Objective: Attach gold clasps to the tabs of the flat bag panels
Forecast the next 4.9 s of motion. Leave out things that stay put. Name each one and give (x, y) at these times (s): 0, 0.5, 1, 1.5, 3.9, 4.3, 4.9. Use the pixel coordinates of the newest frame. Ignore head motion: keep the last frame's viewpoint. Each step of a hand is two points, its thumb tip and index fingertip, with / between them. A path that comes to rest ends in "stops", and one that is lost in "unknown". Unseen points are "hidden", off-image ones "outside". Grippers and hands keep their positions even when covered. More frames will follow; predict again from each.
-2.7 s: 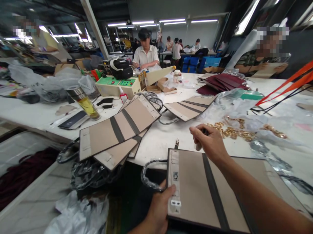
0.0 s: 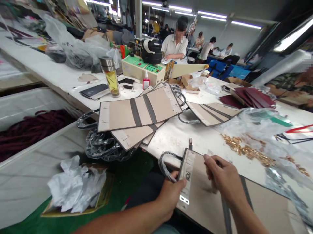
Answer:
beige bag panel with black stripes and handles: (237, 205) (199, 171) (218, 178) (235, 203) stops
small wooden-handled tool: (214, 179) (217, 181) (220, 183) (222, 185) hidden hidden hidden
small silver metal plate: hidden hidden hidden hidden hidden outside (199, 154)
left hand: (190, 181)/(189, 175) (178, 182)/(173, 175) (192, 171)/(194, 158) (189, 157)/(192, 153) unknown

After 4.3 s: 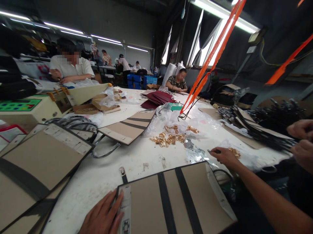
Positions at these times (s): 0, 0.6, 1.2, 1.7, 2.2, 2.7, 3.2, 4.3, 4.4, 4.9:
small silver metal plate: (209, 151) (126, 198) (125, 198) (126, 197) (129, 195) (132, 199) (129, 203) (129, 205) (129, 204) (129, 199)
left hand: (121, 212)/(125, 192) (121, 221)/(125, 199) (122, 222)/(124, 198) (122, 222)/(124, 198) (128, 199)/(128, 199) stops
right hand: (212, 152)/(212, 155) (129, 199)/(131, 203) (129, 199)/(129, 203) (130, 198)/(131, 201) (134, 196)/(133, 199) (137, 202)/(133, 205) (132, 209)/(128, 207) (131, 208)/(130, 211) (130, 206)/(131, 211) (132, 200)/(131, 198)

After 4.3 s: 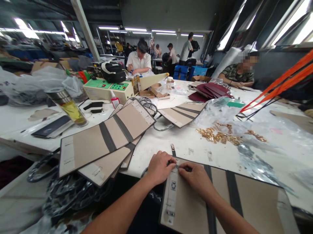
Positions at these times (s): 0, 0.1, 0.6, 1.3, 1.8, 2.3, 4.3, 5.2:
beige bag panel with black stripes and handles: (223, 200) (223, 200) (223, 200) (224, 201) (226, 203) (224, 192) (217, 181) (223, 193)
small silver metal plate: (177, 166) (177, 166) (177, 163) (177, 162) (177, 163) (177, 158) stops
left hand: (174, 164)/(175, 164) (175, 164)/(175, 164) (175, 162)/(176, 163) (174, 163)/(171, 161) (177, 165)/(174, 165) (182, 160)/(172, 161) (179, 156)/(172, 160) (175, 163)/(172, 164)
right hand: (180, 168)/(178, 171) (180, 167)/(178, 170) (181, 164)/(178, 163) (182, 165)/(178, 166) (183, 166)/(179, 165) (182, 162)/(178, 157) (199, 135)/(194, 144) (193, 143)/(192, 154)

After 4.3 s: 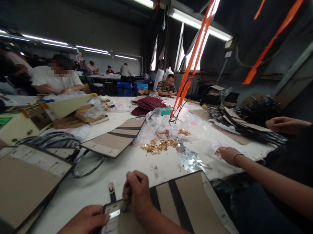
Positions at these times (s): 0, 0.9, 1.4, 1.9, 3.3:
beige bag panel with black stripes and handles: (167, 211) (164, 232) outside outside outside
small wooden-handled tool: (127, 200) (120, 214) (108, 225) (96, 224) (136, 218)
left hand: (117, 211)/(112, 222) (113, 227)/(109, 233) (112, 231)/outside (115, 230)/outside outside
right hand: (131, 170)/(131, 183) (124, 188)/(125, 205) (102, 203)/(112, 219) (77, 228)/outside (122, 221)/(130, 228)

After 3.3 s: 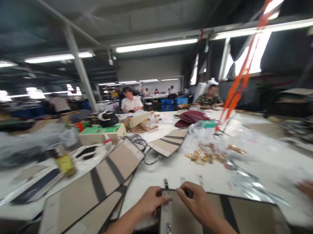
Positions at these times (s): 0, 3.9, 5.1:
beige bag panel with black stripes and handles: (215, 218) (174, 141) (174, 141)
beige bag panel with black stripes and handles: (103, 179) (142, 219) (146, 221)
left hand: (175, 200)/(167, 203) (189, 177)/(178, 186) (195, 202)/(197, 189)
right hand: (179, 189)/(183, 200) outside outside

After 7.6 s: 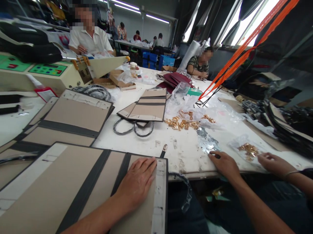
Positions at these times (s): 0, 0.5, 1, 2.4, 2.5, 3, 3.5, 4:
small wooden-handled tool: hidden hidden (203, 157) hidden hidden (174, 166) hidden hidden
small silver metal plate: hidden hidden (188, 155) (160, 167) (160, 167) (162, 168) (162, 170) (162, 166)
left hand: (151, 175)/(157, 162) (152, 178)/(158, 165) (154, 180)/(157, 165) (158, 174)/(159, 166) (159, 171)/(160, 167) (160, 169)/(161, 167) stops

